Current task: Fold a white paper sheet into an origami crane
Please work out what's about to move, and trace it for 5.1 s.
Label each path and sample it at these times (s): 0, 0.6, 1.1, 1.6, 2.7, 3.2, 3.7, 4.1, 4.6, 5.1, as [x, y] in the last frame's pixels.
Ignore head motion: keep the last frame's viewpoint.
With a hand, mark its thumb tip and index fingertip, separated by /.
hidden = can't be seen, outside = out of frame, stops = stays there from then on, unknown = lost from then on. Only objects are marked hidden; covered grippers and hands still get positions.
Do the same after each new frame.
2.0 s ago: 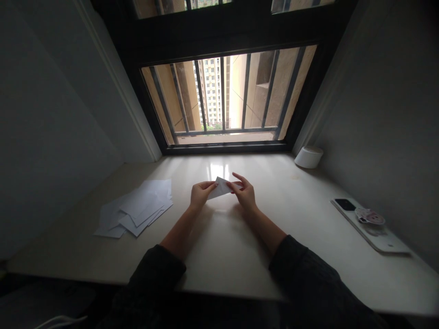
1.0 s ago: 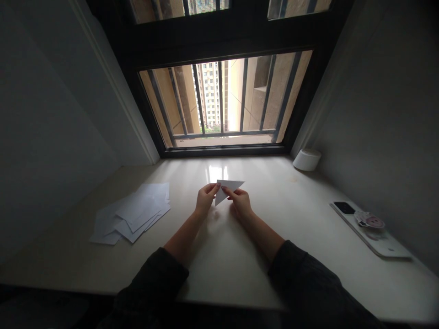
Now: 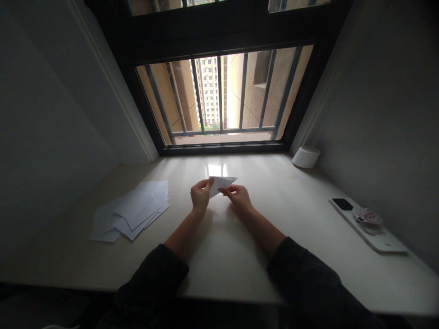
left hand: [213, 179]/[214, 181] [224, 187]/[224, 189] [222, 186]/[221, 189] [219, 185]/[219, 189] [220, 185]/[221, 186] [205, 177]/[206, 180] [206, 178]/[208, 183] [197, 176]/[201, 178] [216, 183]/[215, 179] [212, 182]/[211, 183]
right hand: [221, 189]/[223, 195] [228, 183]/[228, 189] [238, 178]/[238, 181] [239, 177]/[237, 184] [224, 187]/[223, 192] [224, 188]/[224, 193] [226, 187]/[228, 192] [227, 188]/[228, 193] [225, 191]/[224, 186] [222, 199]/[222, 189]

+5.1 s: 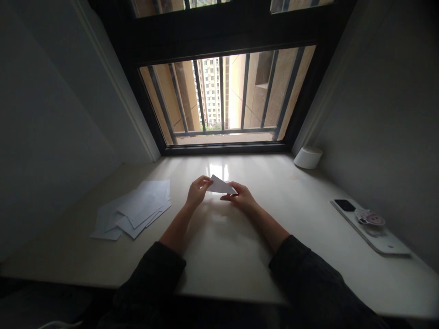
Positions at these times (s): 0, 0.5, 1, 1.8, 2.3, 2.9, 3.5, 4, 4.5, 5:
small white folded paper sheet: [220, 186] [224, 180] [222, 177] [224, 177] [223, 180] [224, 180] [225, 180] [227, 178] [229, 180] [224, 178]
left hand: [213, 181]/[212, 183] [214, 181]/[213, 182] [215, 181]/[214, 179] [216, 180]/[208, 174] [216, 181]/[214, 180] [216, 181]/[215, 182] [218, 182]/[217, 184] [220, 183]/[217, 184] [222, 184]/[220, 185] [217, 181]/[215, 182]
right hand: [222, 199]/[223, 189] [230, 186]/[230, 184] [230, 185]/[230, 185] [233, 180]/[234, 179] [233, 181]/[237, 178] [234, 180]/[237, 176] [234, 180]/[237, 177] [230, 183]/[229, 182] [226, 187]/[227, 188] [232, 181]/[231, 185]

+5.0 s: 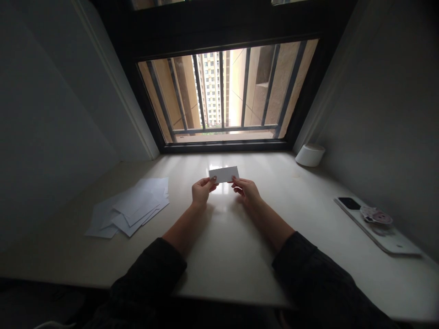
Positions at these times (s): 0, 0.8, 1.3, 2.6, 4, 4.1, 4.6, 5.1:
small white folded paper sheet: [224, 175] [221, 177] [220, 173] [222, 175] [221, 184] stops

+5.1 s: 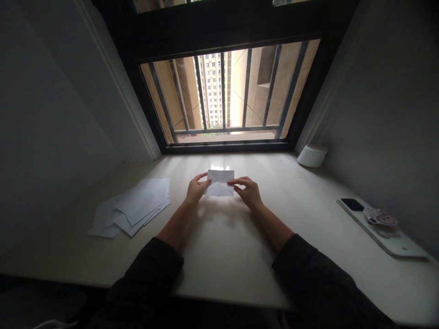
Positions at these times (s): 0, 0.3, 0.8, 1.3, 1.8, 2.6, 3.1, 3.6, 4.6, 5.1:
small white folded paper sheet: [220, 183] [223, 177] [224, 175] [226, 175] [223, 183] [223, 183] [223, 184] [226, 182] [224, 182] [226, 177]
left hand: [214, 179]/[209, 174] [215, 178]/[208, 170] [216, 177]/[216, 179] [220, 180]/[212, 172] [222, 182]/[219, 173] [221, 182]/[219, 175] [222, 182]/[220, 176] [223, 181]/[215, 171] [219, 179]/[217, 176] [224, 181]/[213, 174]
right hand: [233, 186]/[229, 182] [232, 182]/[231, 181] [234, 179]/[234, 180] [236, 177]/[240, 174] [231, 181]/[232, 176] [231, 181]/[233, 172] [232, 180]/[234, 172] [224, 185]/[223, 185] [224, 185]/[225, 190] [229, 181]/[228, 186]

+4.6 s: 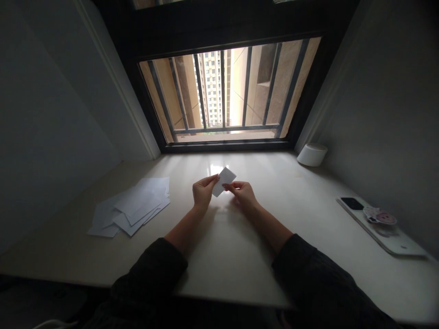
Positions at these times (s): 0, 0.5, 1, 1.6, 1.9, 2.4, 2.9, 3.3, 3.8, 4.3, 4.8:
small white folded paper sheet: [224, 181] [226, 176] [224, 178] [224, 179] [223, 179] [222, 179] [222, 173] [223, 174] [224, 175] [225, 174] [222, 171]
left hand: [219, 178]/[217, 175] [224, 181]/[213, 174] [222, 182]/[220, 182] [221, 183]/[218, 184] [220, 183]/[217, 184] [218, 178]/[216, 176] [220, 180]/[221, 182] [211, 174]/[212, 177] [212, 175]/[214, 179] stops
right hand: [224, 185]/[225, 189] [230, 181]/[229, 185] [237, 176]/[236, 180] [227, 184]/[228, 183] [230, 182]/[229, 187] [226, 187]/[226, 188] [224, 186]/[224, 188] [224, 187]/[223, 187] [228, 184]/[227, 186] [232, 180]/[230, 184] [234, 179]/[235, 169]

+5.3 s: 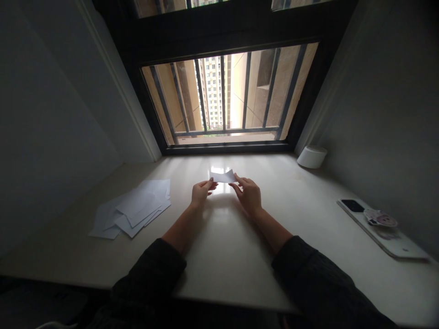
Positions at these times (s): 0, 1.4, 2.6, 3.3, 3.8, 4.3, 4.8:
small white folded paper sheet: [223, 176] [227, 184] [223, 180] [226, 180] [227, 184] stops
left hand: [215, 178]/[217, 184] [219, 179]/[221, 186] [217, 182]/[216, 181] [222, 186]/[211, 172] [220, 186]/[218, 180] [224, 186]/[223, 182] [222, 185]/[222, 182]
right hand: [231, 183]/[232, 175] [238, 177]/[237, 178] [229, 186]/[231, 176] [230, 184]/[233, 175] [228, 186]/[231, 177] [229, 185]/[239, 172] [225, 189]/[241, 165]

